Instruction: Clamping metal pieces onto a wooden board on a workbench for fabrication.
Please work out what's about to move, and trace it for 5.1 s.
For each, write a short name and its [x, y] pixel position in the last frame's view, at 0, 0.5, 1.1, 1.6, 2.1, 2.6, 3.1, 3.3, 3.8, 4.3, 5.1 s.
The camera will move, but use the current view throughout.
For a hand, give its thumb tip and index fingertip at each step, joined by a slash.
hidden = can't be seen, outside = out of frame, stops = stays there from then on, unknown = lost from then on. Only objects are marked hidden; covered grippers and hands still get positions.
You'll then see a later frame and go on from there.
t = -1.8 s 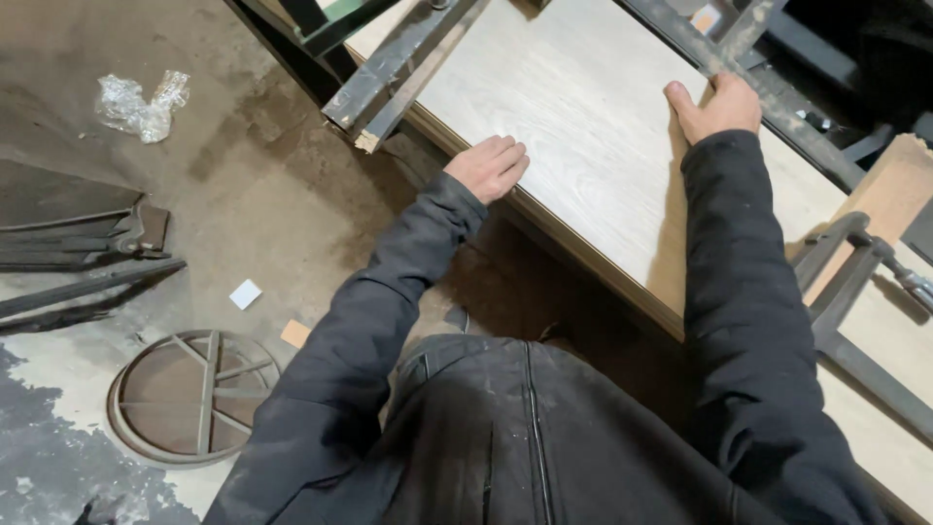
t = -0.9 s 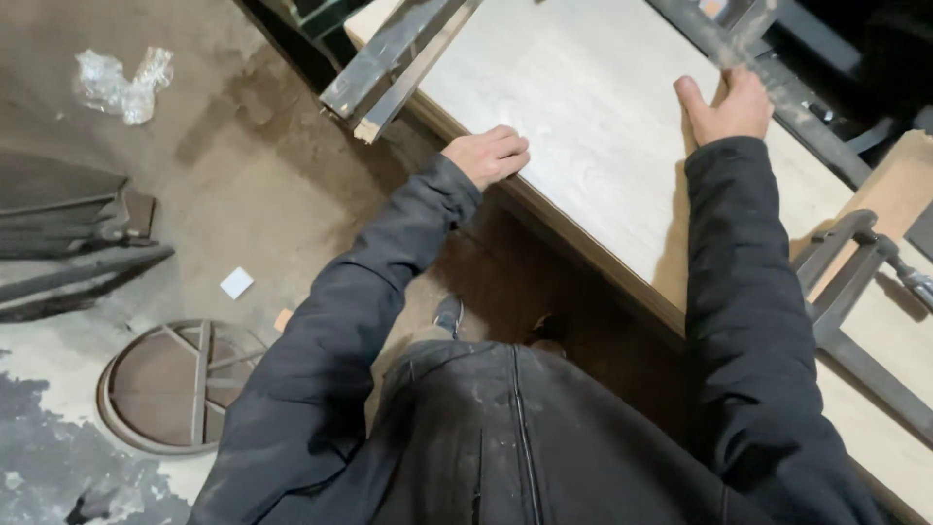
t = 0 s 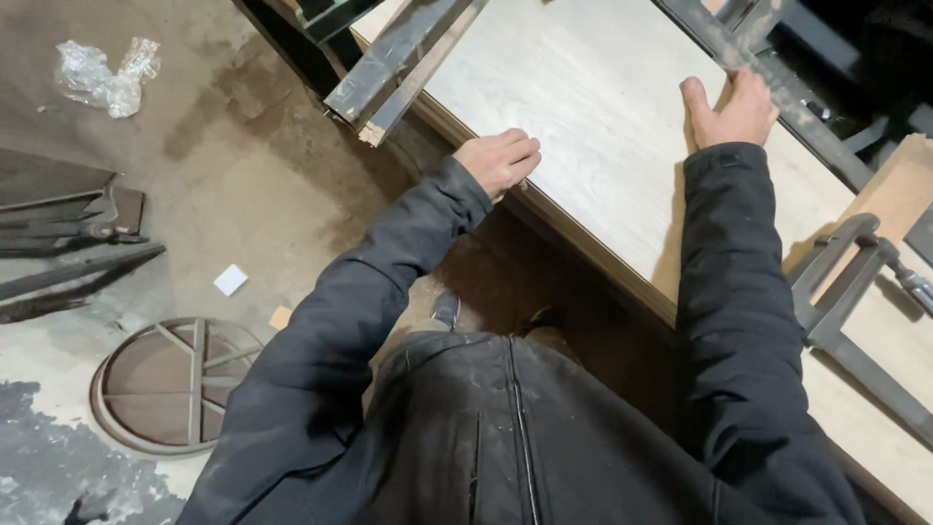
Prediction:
left hand: [518, 179]/[533, 160] [518, 177]/[535, 157] [520, 170]/[543, 150] [521, 213]/[524, 184] [645, 404]/[653, 385] [680, 519]/[706, 507] outside outside outside outside outside
right hand: [689, 88]/[726, 78] [685, 86]/[726, 78] [558, 284]/[587, 256] [559, 440]/[580, 421] outside/[667, 523] outside outside outside outside outside outside

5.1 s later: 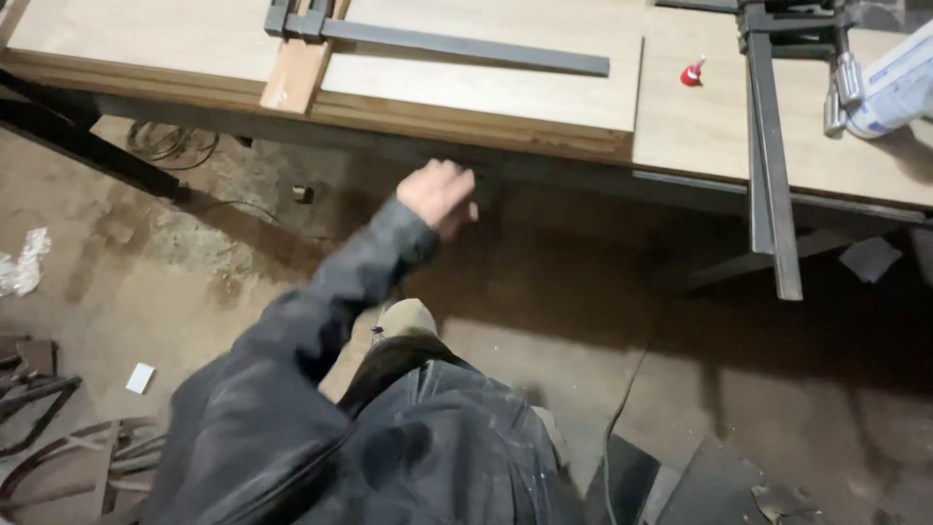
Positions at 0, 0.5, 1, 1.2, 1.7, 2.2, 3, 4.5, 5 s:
steel F-clamp with grey handle: [401, 39] [513, 110] [457, 68] [303, 66] [214, 145] [262, 156] [301, 160] [193, 181] [281, 169]
grey square metal tube: hidden hidden [655, 239] [520, 70] [365, 54] [342, 61] [234, 65] stops
left hand: [474, 211]/[472, 182] [488, 94]/[471, 65] [336, 7]/[314, 3] outside/[168, 9] [32, 124]/[55, 139] [49, 148]/[69, 160] [47, 137]/[104, 149] outside outside

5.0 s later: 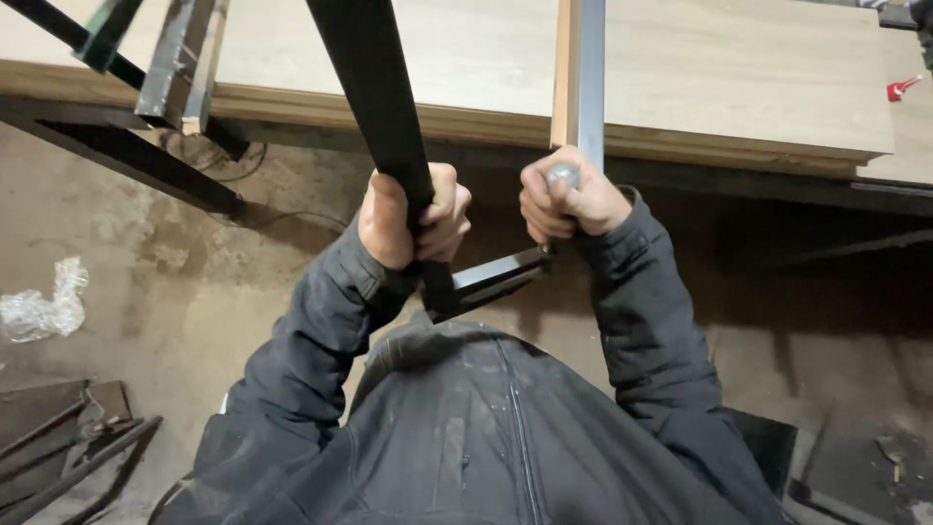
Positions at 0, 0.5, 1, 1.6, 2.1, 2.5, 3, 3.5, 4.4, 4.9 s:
steel F-clamp with grey handle: [397, 153] [341, 147] [322, 250] [392, 252] [437, 216] [485, 193] [530, 128] [563, 97] [612, 53] [629, 43]
left hand: [375, 188]/[424, 228] [323, 192]/[389, 208] [397, 243]/[409, 245] [423, 221]/[427, 237] [462, 210]/[457, 220] [484, 209]/[501, 176] [543, 150]/[530, 156] [571, 120]/[562, 124] [616, 71]/[623, 67] [609, 82]/[632, 59]
right hand: [550, 179]/[546, 201] [473, 242]/[475, 248] [474, 232]/[483, 244] [470, 213]/[477, 226] [463, 222]/[463, 218] [495, 192]/[488, 209] [721, 153]/[697, 151] [707, 164]/[695, 164] [699, 53]/[702, 38] outside

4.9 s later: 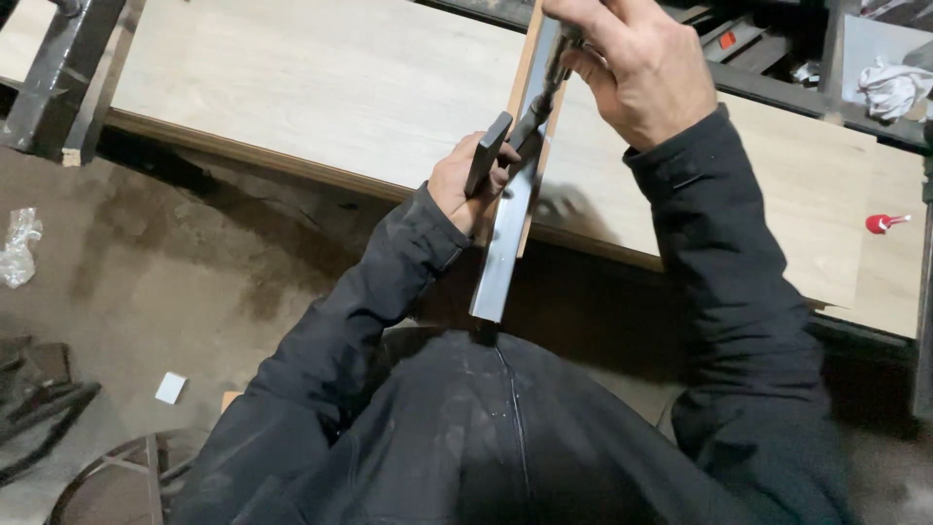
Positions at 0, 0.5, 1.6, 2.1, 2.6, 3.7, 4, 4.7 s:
left hand: [490, 181]/[514, 163] [498, 182]/[505, 181] [519, 166]/[512, 179] [513, 173]/[514, 180] [517, 169]/[510, 179] [504, 171]/[504, 180] [507, 173]/[507, 182] [512, 176]/[512, 187]
right hand: [566, 50]/outside [564, 52]/[618, 23] [548, 73]/[595, 16] [554, 78]/[594, 33] [539, 70]/[603, 35] [532, 86]/[592, 34] [540, 68]/[562, 36] [560, 106]/[523, 28]

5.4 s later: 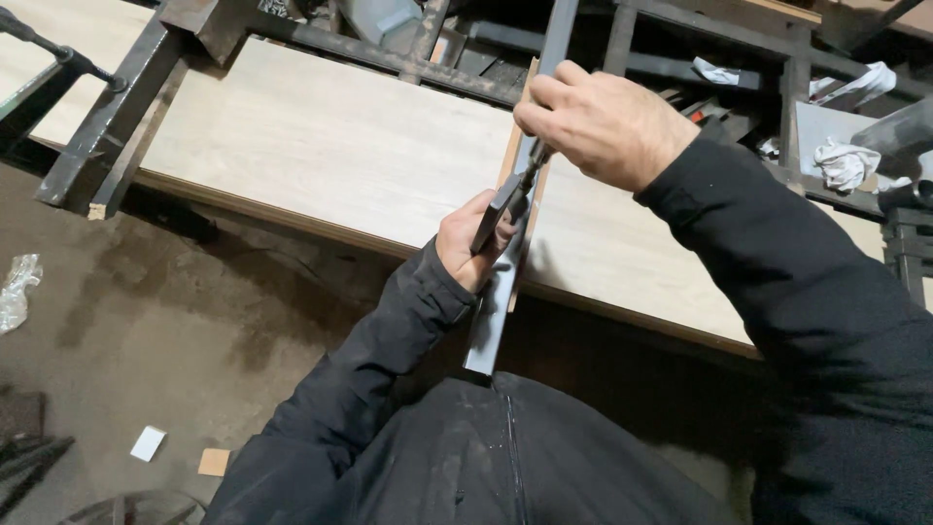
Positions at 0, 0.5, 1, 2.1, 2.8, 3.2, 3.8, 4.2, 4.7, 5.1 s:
steel F-clamp with grey handle: [503, 209] [505, 210] [499, 211] [502, 221] [503, 221] [499, 221] [494, 220] [499, 225] [506, 235] [506, 237]
left hand: [512, 228]/[513, 232] [505, 235]/[513, 235] [505, 228]/[512, 235] [515, 233]/[507, 246] [516, 228]/[510, 242] [512, 230]/[507, 243] [506, 231]/[501, 243] [506, 236]/[501, 250] [512, 252]/[512, 256] [509, 254]/[512, 256]
right hand: [551, 140]/[553, 113] [561, 138]/[548, 112] [544, 147]/[578, 114] [539, 152]/[586, 119] [519, 152]/[566, 122] [529, 108]/[532, 147] [516, 103]/[527, 142] [511, 118]/[521, 150] [522, 138]/[535, 163] [524, 132]/[536, 149]

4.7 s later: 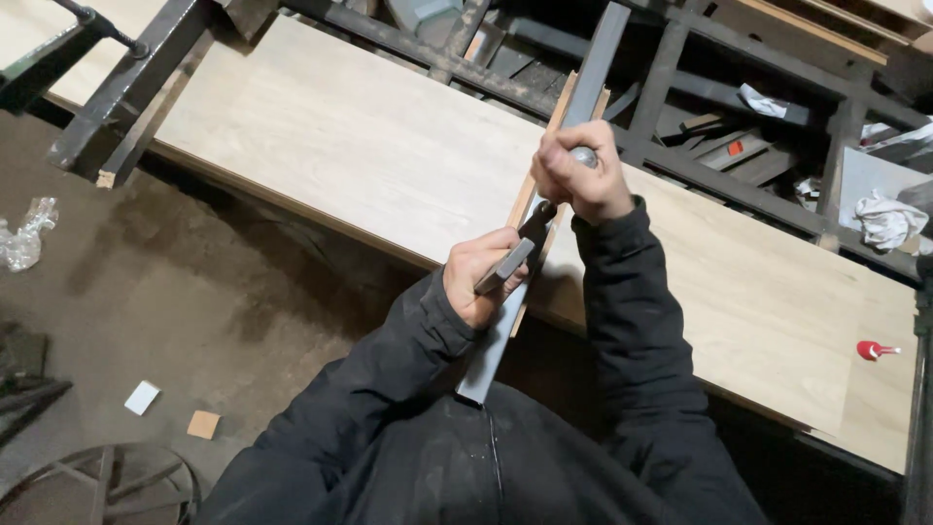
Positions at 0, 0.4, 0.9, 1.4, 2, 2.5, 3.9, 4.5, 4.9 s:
left hand: [519, 270]/[519, 275] [515, 271]/[519, 274] [520, 265]/[514, 271] [519, 264]/[513, 272] [511, 277]/[516, 280] [507, 281]/[513, 282] stops
right hand: [544, 155]/[555, 180] [545, 150]/[557, 166] [542, 125]/[558, 160] [512, 164]/[535, 162] [537, 142]/[550, 177] [530, 135]/[548, 171] [543, 176]/[563, 186] [539, 171]/[555, 187] [549, 133]/[559, 161]

